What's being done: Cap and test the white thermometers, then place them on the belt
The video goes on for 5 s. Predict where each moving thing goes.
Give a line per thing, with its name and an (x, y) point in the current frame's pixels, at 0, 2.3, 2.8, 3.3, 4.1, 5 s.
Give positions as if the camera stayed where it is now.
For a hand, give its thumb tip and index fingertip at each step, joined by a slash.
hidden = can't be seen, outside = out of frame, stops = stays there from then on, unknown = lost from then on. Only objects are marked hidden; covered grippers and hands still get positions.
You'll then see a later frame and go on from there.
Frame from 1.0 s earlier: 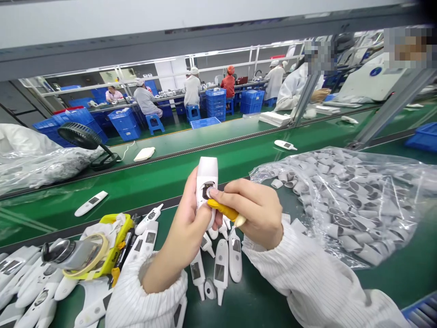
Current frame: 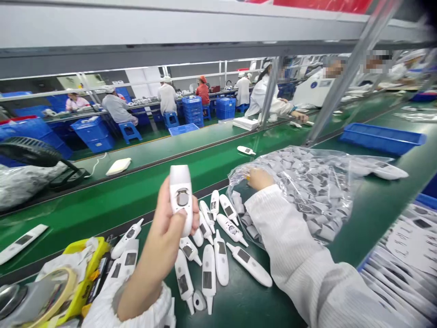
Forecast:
white thermometer: (181, 198) outside stops
left hand: (184, 207)/(177, 172) outside unknown

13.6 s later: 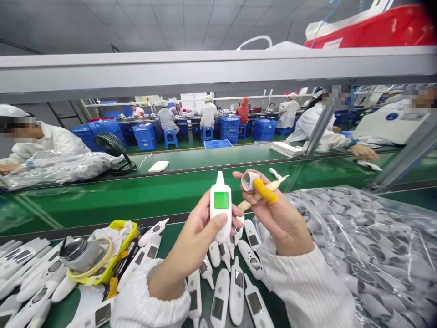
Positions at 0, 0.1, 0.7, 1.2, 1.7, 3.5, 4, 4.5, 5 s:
white thermometer: (221, 208) (219, 208) (228, 217) (225, 213) (228, 207) hidden hidden (214, 196) (218, 203)
white probe cap: (251, 180) (247, 184) (237, 195) (234, 193) (238, 189) hidden hidden (216, 179) (222, 185)
small pry tool with cream handle: (263, 193) (261, 194) (266, 198) (259, 204) (261, 200) hidden hidden (242, 232) (236, 230)
left hand: (230, 209)/(233, 197) (226, 211)/(228, 192) (241, 225)/(220, 182) (238, 220)/(218, 181) (233, 214)/(219, 218) unknown
right hand: (251, 178)/(246, 176) (249, 179)/(246, 174) (235, 189)/(243, 185) (229, 193)/(234, 188) (230, 188)/(235, 182) unknown

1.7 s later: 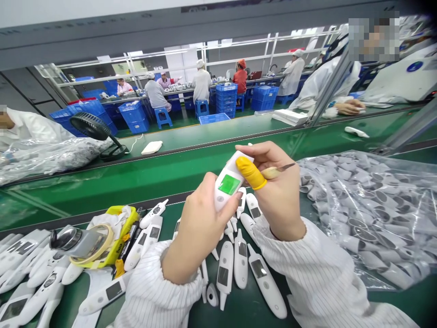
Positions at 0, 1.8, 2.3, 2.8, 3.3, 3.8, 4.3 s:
white thermometer: (229, 183) hidden hidden (212, 173) (218, 180) (221, 176) (181, 174)
white probe cap: (241, 161) hidden hidden (207, 153) (218, 159) (220, 162) (167, 142)
small pry tool with cream handle: (274, 171) hidden hidden (249, 213) (241, 211) (238, 184) hidden

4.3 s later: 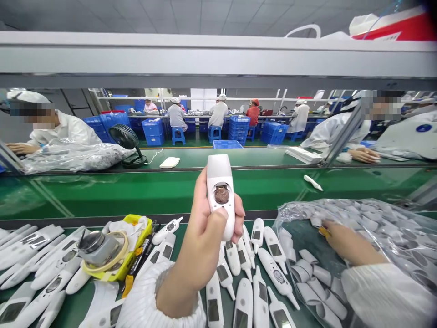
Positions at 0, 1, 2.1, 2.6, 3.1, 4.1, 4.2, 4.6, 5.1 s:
white thermometer: (221, 196) (225, 203) (183, 204) stops
white thermometer: (230, 183) (230, 183) (168, 182) (188, 165) (278, 226) (276, 227) (276, 228) (282, 229) (282, 223)
white probe cap: (218, 167) (224, 169) (195, 198) stops
white probe cap: hidden hidden hidden hidden (396, 199) (294, 202) (299, 195) (294, 205) (294, 202)
small pry tool with cream handle: hidden hidden hidden hidden (394, 236) (329, 216) (338, 214) (329, 222) (327, 223)
left hand: (227, 206)/(216, 166) (238, 240)/(214, 165) (173, 179)/(166, 179) (189, 165)/(196, 168) (265, 226)/(254, 211) (282, 237)/(259, 185) (280, 237)/(258, 184) (285, 243)/(256, 188) (276, 231)/(261, 237)
right hand: (333, 230)/(322, 232) (324, 232)/(317, 227) unknown

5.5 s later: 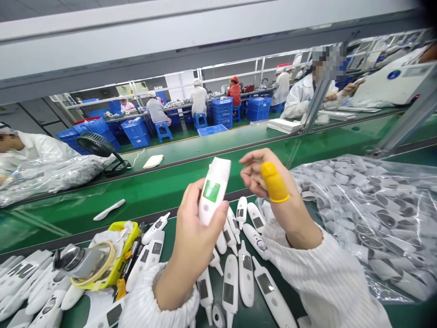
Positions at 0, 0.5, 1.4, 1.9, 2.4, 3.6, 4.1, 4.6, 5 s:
white thermometer: (214, 191) (204, 192) (214, 206) (208, 196) (214, 194) (202, 180) (177, 189) stops
white thermometer: (233, 166) (233, 166) (233, 166) (233, 166) (233, 166) (233, 166) (150, 177) (153, 152) (150, 200)
white probe cap: (221, 169) (201, 166) (221, 176) (210, 172) (217, 173) (208, 173) (180, 184) stops
white probe cap: hidden hidden hidden hidden hidden (295, 191) (295, 190) (294, 188) (276, 172)
small pry tool with cream handle: (262, 182) (222, 194) (254, 208) (238, 215) (243, 199) hidden hidden (309, 193) (312, 171)
left hand: (225, 197)/(214, 186) (205, 191)/(209, 177) (217, 216)/(228, 189) (216, 210)/(213, 175) (216, 211)/(214, 172) (204, 186)/(200, 178) (160, 180)/(152, 179) (161, 160)/(163, 160) (187, 185)/(191, 174)
right hand: (249, 165)/(237, 166) (227, 192)/(229, 205) (233, 194)/(224, 197) (209, 206)/(216, 210) (209, 200)/(219, 184) (302, 198)/(291, 197) unknown

